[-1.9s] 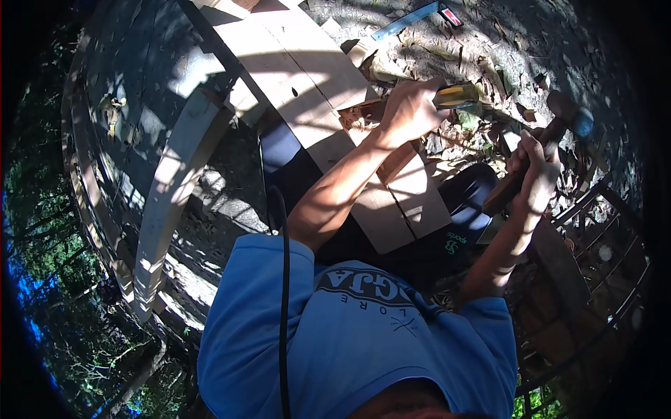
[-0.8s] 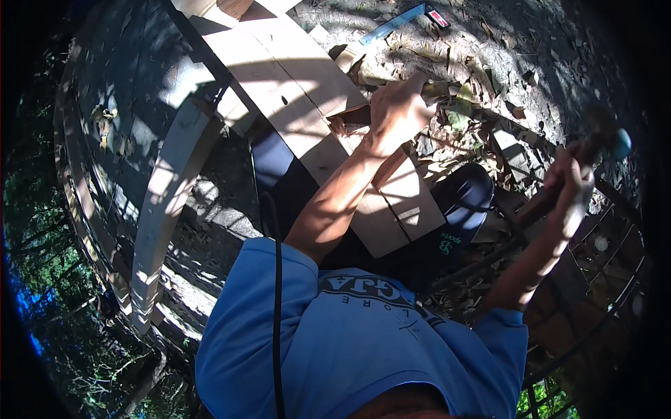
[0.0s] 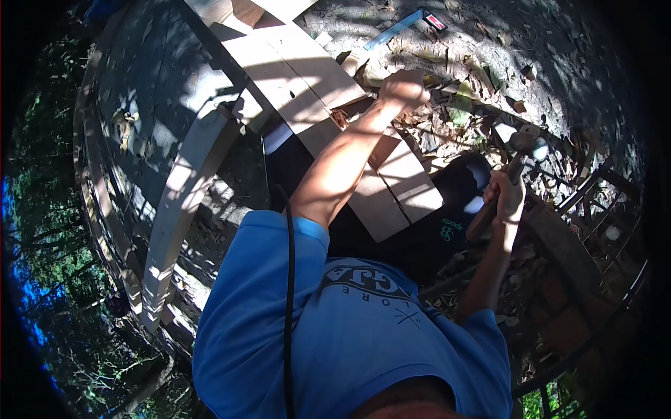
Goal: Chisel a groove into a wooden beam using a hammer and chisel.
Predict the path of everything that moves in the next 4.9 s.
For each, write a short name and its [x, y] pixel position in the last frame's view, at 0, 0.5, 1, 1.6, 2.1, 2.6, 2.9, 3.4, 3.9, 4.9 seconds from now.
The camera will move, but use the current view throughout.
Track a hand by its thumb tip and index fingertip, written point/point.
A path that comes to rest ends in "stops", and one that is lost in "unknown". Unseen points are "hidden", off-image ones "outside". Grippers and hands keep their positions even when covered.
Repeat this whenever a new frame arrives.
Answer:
wooden-handled metal hammer: [514, 171] [497, 202] [489, 208] [468, 194] [437, 143] [352, 85] hidden [350, 80] [345, 97] [422, 164]
yellow-handled chisel: [386, 100] [382, 78] [363, 59] [338, 51] [325, 96] [330, 97] [347, 89] [344, 96] [333, 103] [343, 96]
left hand: [429, 89]/[418, 91] [410, 90]/[405, 86] [391, 34]/[385, 46] [354, 34]/[363, 38] [352, 107]/[340, 96] [358, 105]/[354, 88] [363, 102]/[348, 99] [364, 104]/[358, 92] [348, 110]/[350, 96] [360, 117]/[357, 97]
right hand: [498, 172]/[503, 176] [480, 204]/[481, 205] [473, 208]/[475, 210] [444, 201]/[451, 202] [424, 175]/[429, 151] [368, 122]/[380, 105] [545, 81]/[557, 81] [371, 99]/[371, 90] [356, 114]/[358, 99] [409, 187]/[415, 183]

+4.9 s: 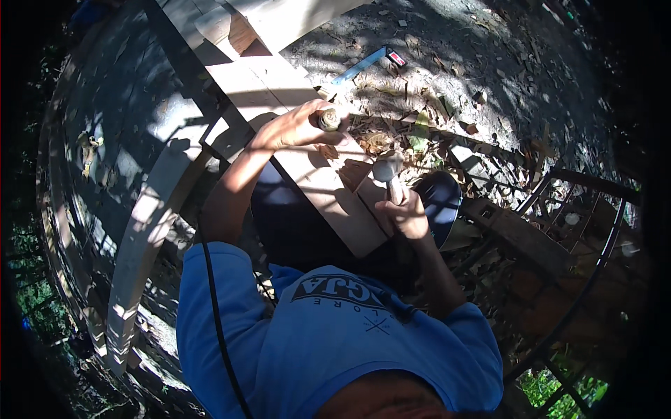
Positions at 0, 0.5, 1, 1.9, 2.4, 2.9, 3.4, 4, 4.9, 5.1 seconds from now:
wooden-handled metal hammer: [393, 184] [353, 127] [558, 101] [415, 199] [406, 198] [441, 181] [369, 122] [468, 129] [386, 102] [550, 129]
yellow-handled chisel: [327, 124] [323, 126] [334, 123] [296, 86] [356, 122] [363, 117] [335, 119] [304, 102] [329, 107] [327, 104]
left hand: [343, 142]/[338, 125] [344, 140]/[349, 121] [348, 129]/[341, 115] [304, 74]/[306, 76] [374, 145]/[359, 130] [381, 134]/[367, 128] [356, 141]/[354, 128] [320, 103]/[306, 109] [349, 114]/[345, 108] [348, 112]/[339, 112]
right hand: [383, 206]/[388, 201] [354, 138]/[355, 131] unknown

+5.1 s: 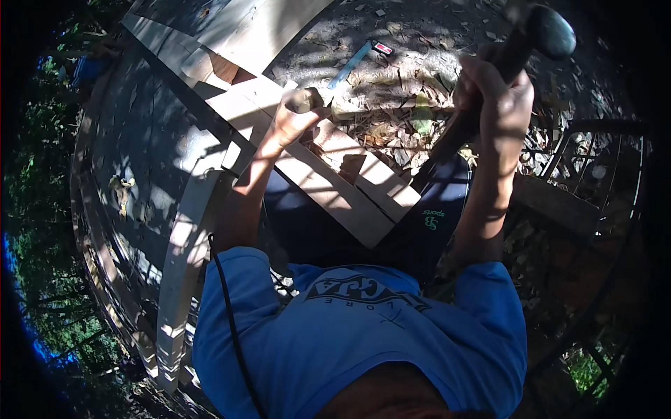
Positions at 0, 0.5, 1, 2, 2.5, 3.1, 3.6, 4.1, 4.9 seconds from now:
wooden-handled metal hammer: [512, 61] [444, 58] [396, 130] [384, 214] stops
yellow-handled chisel: [304, 109] [325, 113] [314, 129] [264, 135] stops
left hand: [326, 112]/[318, 114] [343, 122]/[333, 121] [334, 135]/[324, 130] [279, 141]/[285, 125] [281, 141]/[288, 122] [281, 142]/[287, 128] [281, 136]/[284, 124] [279, 133]/[287, 118] [280, 138]/[283, 125]
right hand: [469, 64]/[476, 76] [418, 85]/[429, 89] [391, 158]/[399, 145] [309, 150]/[318, 154] [311, 147]/[315, 151] [336, 130]/[348, 134] [334, 158]/[327, 148] [330, 158]/[324, 146] [350, 128]/[356, 133]

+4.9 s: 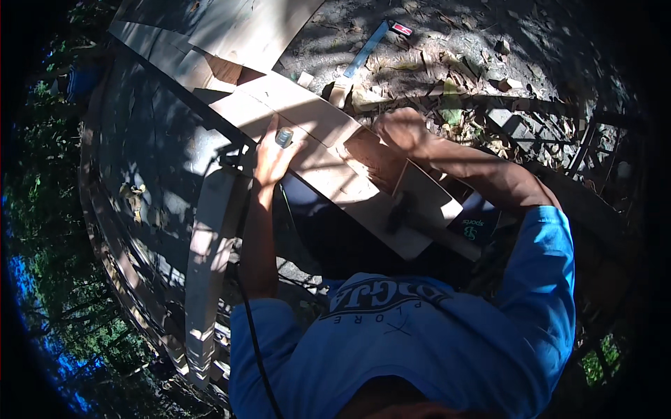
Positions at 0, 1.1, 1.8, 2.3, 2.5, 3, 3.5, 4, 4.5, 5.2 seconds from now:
wooden-handled metal hammer: [425, 225] [425, 225] [425, 225] [416, 219] [413, 217] [465, 157] [326, 98] [436, 147] [425, 84] [426, 132]
yellow-handled chisel: [283, 138] [280, 140] [279, 137] [279, 107] [320, 99] [337, 150] [329, 150] [323, 150] [329, 146] [309, 133]
left hand: [302, 143]/[302, 127] [305, 146]/[280, 116] [298, 140]/[302, 127] [261, 62]/[283, 81] [301, 45]/[324, 60] [352, 141]/[343, 128] [358, 173]/[350, 162] [354, 163]/[340, 136] [348, 146]/[342, 151] [337, 128]/[335, 130]
right hand: [380, 128]/[386, 132] [359, 158]/[366, 165] [369, 132]/[374, 142] [421, 239]/[431, 217] [418, 239]/[428, 221] [455, 195]/[451, 174] [389, 182]/[377, 118] [439, 184]/[442, 169] [435, 139]/[434, 123] [421, 171]/[419, 146]

